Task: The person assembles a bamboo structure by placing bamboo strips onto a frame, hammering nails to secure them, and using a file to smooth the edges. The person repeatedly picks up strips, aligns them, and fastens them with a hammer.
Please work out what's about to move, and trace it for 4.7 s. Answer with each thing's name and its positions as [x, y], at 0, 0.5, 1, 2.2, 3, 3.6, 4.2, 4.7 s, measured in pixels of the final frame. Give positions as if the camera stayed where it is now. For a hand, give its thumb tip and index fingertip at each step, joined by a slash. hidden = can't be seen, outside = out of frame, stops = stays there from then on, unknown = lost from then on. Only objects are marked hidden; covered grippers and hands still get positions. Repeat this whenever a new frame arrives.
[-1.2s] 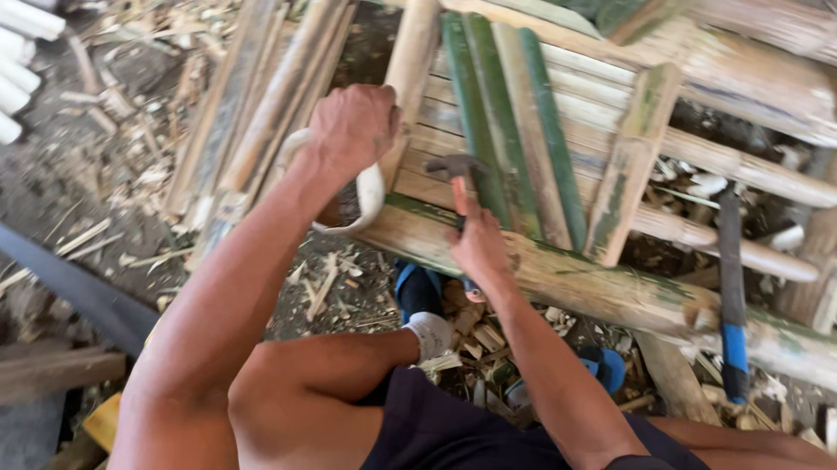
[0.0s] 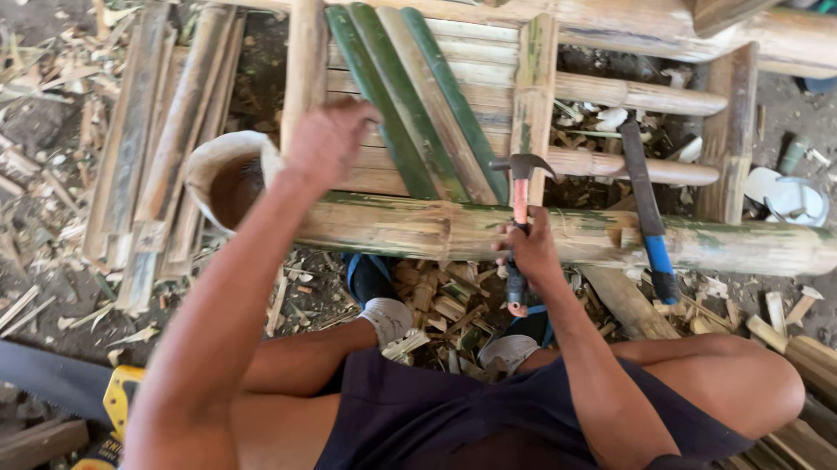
claw hammer with orange and black handle: [521, 213] [569, 225] [545, 213] [541, 215] [436, 202] [402, 197] [451, 185] [486, 73]
left hand: [369, 126]/[373, 124] [515, 179]/[513, 175] [512, 182]/[509, 176] [485, 186]/[507, 159] [313, 159]/[309, 157] [271, 181]/[271, 184] [367, 103]/[367, 92] [421, 0]/outside
right hand: [511, 228]/[518, 212] [564, 242]/[576, 217] [543, 235]/[557, 190] [539, 233]/[561, 193] [430, 214]/[444, 175] [395, 214]/[407, 179] [442, 199]/[456, 168] [493, 105]/[488, 48]

